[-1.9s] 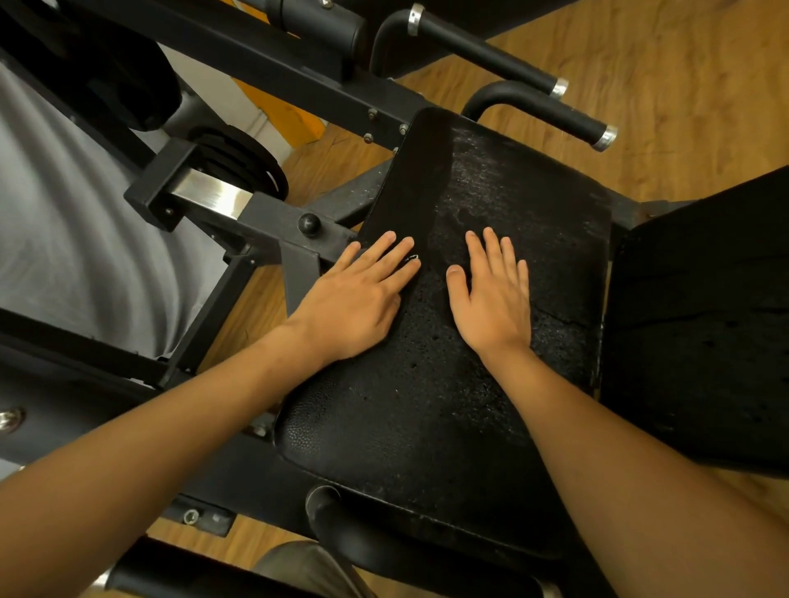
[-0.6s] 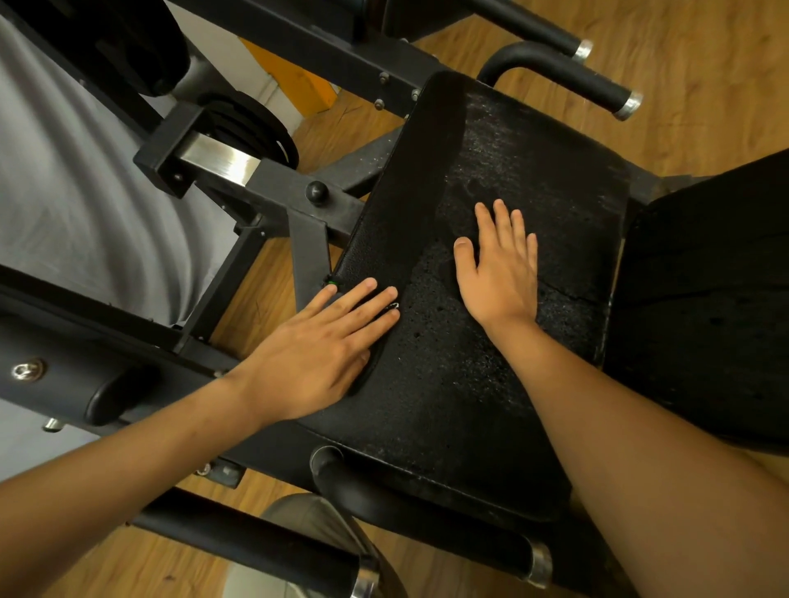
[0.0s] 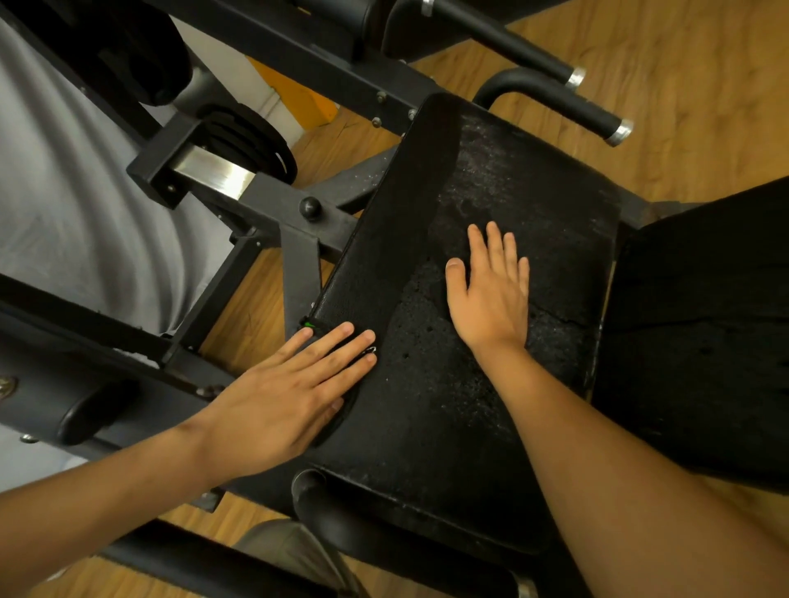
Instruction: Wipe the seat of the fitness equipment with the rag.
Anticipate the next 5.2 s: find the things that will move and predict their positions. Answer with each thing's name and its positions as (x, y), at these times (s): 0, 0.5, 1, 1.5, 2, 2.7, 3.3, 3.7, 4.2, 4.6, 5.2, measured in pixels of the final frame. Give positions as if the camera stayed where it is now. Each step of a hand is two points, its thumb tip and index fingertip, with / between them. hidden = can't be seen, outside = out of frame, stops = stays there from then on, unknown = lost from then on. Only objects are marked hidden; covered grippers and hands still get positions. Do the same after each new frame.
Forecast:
small dark rag: (322, 377) (409, 188) (446, 128) (437, 140) (451, 130) (439, 147) (440, 152) (432, 164) (426, 180) (422, 188) (408, 211)
left hand: (337, 398)/(368, 349) (437, 187)/(450, 152) (474, 113)/(482, 88) (465, 139)/(476, 108) (478, 123)/(489, 96) (466, 145)/(481, 114) (466, 152)/(481, 122) (460, 159)/(476, 128) (453, 181)/(471, 148) (451, 183)/(469, 149) (441, 217)/(451, 179)

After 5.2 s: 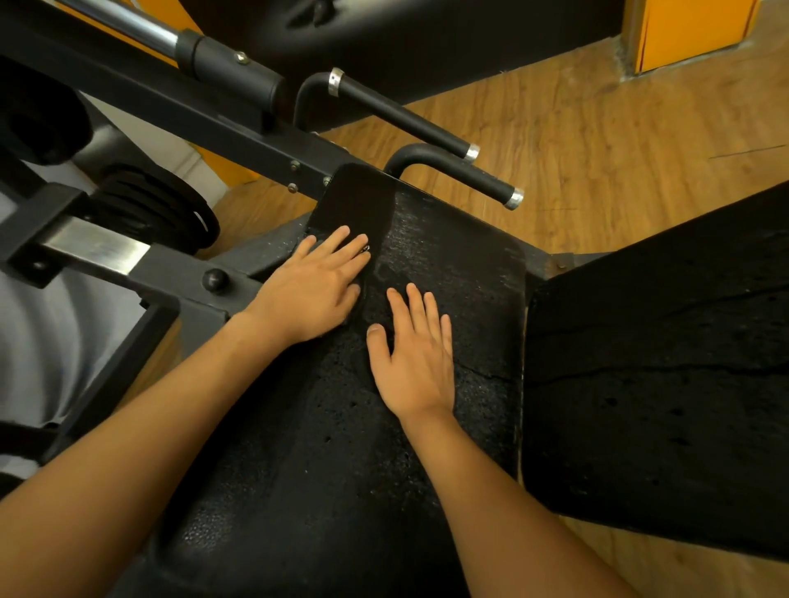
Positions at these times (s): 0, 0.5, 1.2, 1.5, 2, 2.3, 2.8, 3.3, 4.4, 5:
small dark rag: (324, 277) (329, 270) (315, 301) (295, 350) (301, 345) (276, 383) (287, 396) (252, 476) (359, 217) (363, 208)
left hand: (359, 283)/(366, 244) (364, 271)/(372, 235) (349, 303)/(361, 263) (329, 358)/(343, 313) (333, 352)/(351, 304) (307, 396)/(332, 344) (317, 405)/(336, 355) (276, 504)/(309, 434) (386, 209)/(395, 178) (387, 206)/(408, 171)

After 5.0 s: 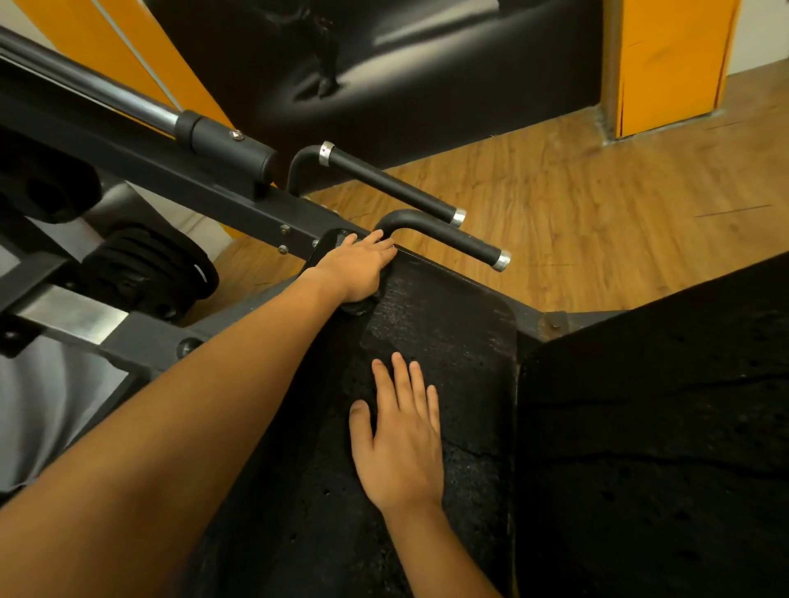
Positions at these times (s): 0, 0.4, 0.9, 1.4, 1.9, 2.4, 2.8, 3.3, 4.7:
small dark rag: (349, 271) (358, 271) (355, 265) (362, 267) (362, 274) (359, 286) (361, 283) (358, 290) (350, 311)
left hand: (372, 270)/(394, 236) (392, 271)/(392, 244) (390, 270)/(387, 230) (387, 267)/(398, 233) (379, 276)/(395, 244) (376, 286)/(391, 253) (384, 282)/(391, 253) (381, 288)/(389, 259) (376, 309)/(379, 277)

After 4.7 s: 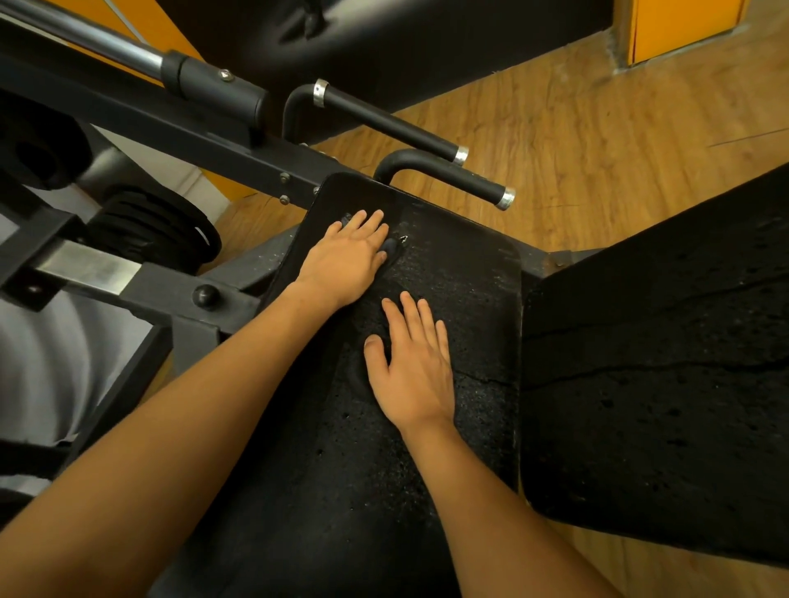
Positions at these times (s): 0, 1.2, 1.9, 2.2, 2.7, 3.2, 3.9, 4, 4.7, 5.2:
small dark rag: (356, 254) (343, 285) (339, 303) (340, 296) (334, 313) (322, 348) (314, 367) (310, 375) (264, 483) (321, 354)
left hand: (382, 250)/(383, 218) (362, 284)/(389, 246) (365, 299)/(365, 258) (364, 289)/(365, 252) (357, 303)/(354, 264) (343, 338)/(339, 295) (339, 361)/(329, 312) (335, 374)/(326, 323) (288, 498)/(282, 431) (345, 342)/(338, 293)
right hand: (376, 331)/(390, 293) (391, 350)/(402, 311) (392, 352)/(403, 313) stops

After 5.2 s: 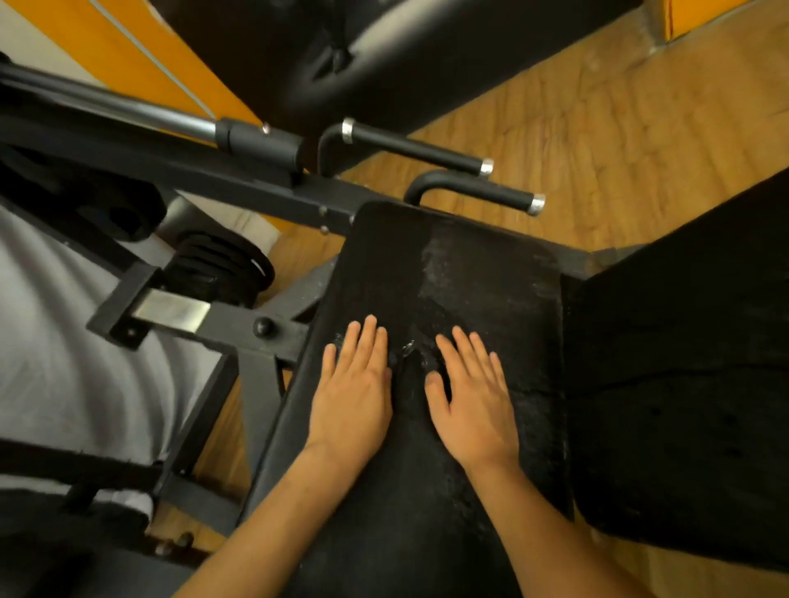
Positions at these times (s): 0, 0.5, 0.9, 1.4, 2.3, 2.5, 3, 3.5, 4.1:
small dark rag: (364, 374) (415, 253) (422, 234) (424, 235) (413, 258) (409, 278) (411, 276) (409, 284) (393, 334)
left hand: (385, 361)/(376, 316) (431, 243)/(427, 213) (433, 222)/(429, 193) (431, 223)/(449, 188) (429, 257)/(436, 218) (426, 273)/(432, 233) (428, 275)/(435, 235) (428, 280)/(435, 242) (414, 324)/(418, 284)

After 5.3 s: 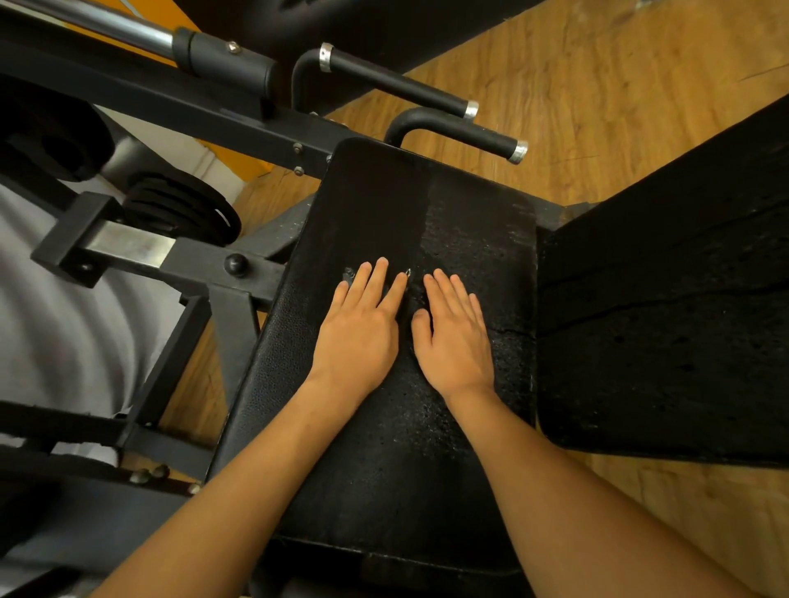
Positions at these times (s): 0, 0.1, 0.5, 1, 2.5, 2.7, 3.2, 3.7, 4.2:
small dark rag: (369, 311) (365, 320) (364, 328) (359, 347) (334, 420) (333, 423) (347, 411) (399, 271) (405, 188)
left hand: (387, 311)/(397, 266) (385, 320)/(394, 274) (383, 327)/(390, 280) (380, 343)/(385, 299) (339, 278)/(342, 238) (339, 276)/(342, 237) (340, 266)/(344, 230) (347, 245)/(346, 212) (365, 231)/(354, 192)
right hand: (424, 305)/(433, 270) (424, 305)/(433, 270) (425, 306)/(434, 271) (426, 307)/(436, 273) (285, 423)/(321, 355) (275, 426)/(310, 362) (311, 399)/(329, 351) (377, 241)/(390, 208) (388, 162)/(396, 137)

